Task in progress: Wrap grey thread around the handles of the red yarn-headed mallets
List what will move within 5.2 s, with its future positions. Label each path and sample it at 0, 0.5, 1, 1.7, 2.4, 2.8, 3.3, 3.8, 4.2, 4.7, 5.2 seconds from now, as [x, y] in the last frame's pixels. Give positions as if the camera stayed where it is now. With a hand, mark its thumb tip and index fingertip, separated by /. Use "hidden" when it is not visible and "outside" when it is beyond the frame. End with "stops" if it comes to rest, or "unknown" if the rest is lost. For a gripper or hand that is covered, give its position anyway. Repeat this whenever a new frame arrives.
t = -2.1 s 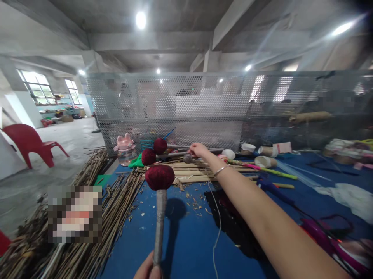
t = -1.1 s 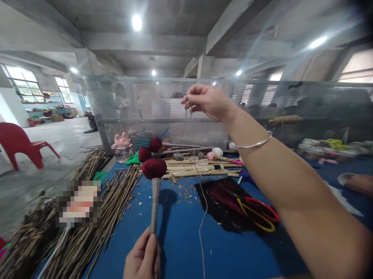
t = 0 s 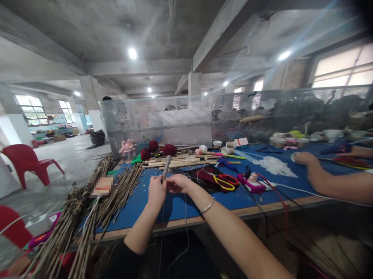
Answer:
red yarn-headed mallet: [164, 177] [165, 174] [162, 178] [163, 185] [169, 187] stops
left hand: [164, 180]/[164, 177] [165, 180]/[167, 174] [164, 180]/[164, 178] [164, 181]/[155, 177] [169, 184]/[171, 192] [172, 186]/[170, 190] [169, 186]/[167, 185] [169, 184]/[168, 183] [169, 184]/[169, 189] stops

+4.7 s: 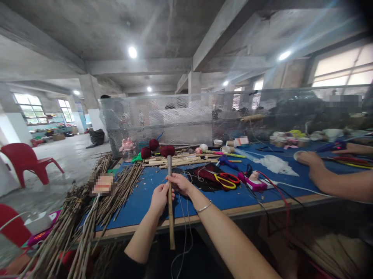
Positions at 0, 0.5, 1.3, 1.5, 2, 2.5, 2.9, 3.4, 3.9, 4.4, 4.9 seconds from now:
left hand: [170, 181]/[171, 188] [170, 182]/[171, 186] [169, 182]/[166, 183] [170, 182]/[167, 182] [170, 183]/[168, 187] [171, 184]/[169, 189] [171, 184]/[168, 189] [172, 186]/[169, 189] stops

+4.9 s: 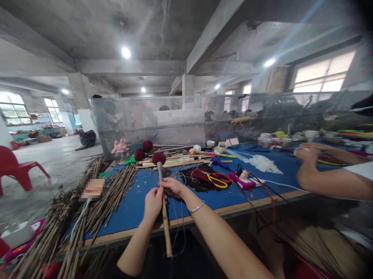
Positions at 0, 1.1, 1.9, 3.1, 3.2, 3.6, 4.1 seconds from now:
left hand: [163, 187]/[164, 193] [164, 187]/[165, 192] [166, 189]/[163, 188] [164, 188]/[161, 187] [164, 188]/[160, 186] [162, 187]/[159, 185] [163, 188]/[161, 188]

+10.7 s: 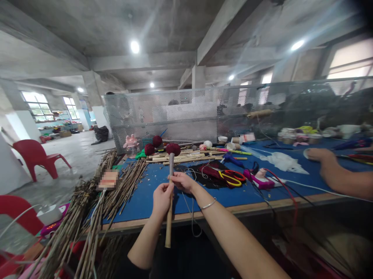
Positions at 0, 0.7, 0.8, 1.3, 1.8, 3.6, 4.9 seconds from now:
red yarn-headed mallet: [171, 184] [172, 185] [172, 185] [173, 185] [172, 185] [158, 189] [159, 189]
grey thread: [190, 210] [190, 212] [190, 211] [189, 210] [189, 212] [200, 220] [206, 200]
left hand: [174, 183]/[173, 187] [173, 183]/[175, 189] [175, 184]/[173, 187] [174, 183]/[173, 185] [174, 183]/[174, 185] [162, 186]/[158, 184] [162, 186]/[159, 184]
right hand: [171, 178]/[172, 180] [170, 179]/[173, 181] [170, 179]/[173, 181] [170, 179]/[173, 180] [170, 181]/[172, 181] [249, 259]/[255, 270] [191, 128]/[191, 129]

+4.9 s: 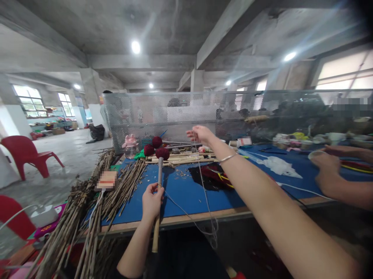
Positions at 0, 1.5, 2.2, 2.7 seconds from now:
grey thread: [207, 201] [199, 233] [193, 233] [187, 233]
right hand: [192, 129]/[193, 131] [232, 238]/[230, 233] unknown

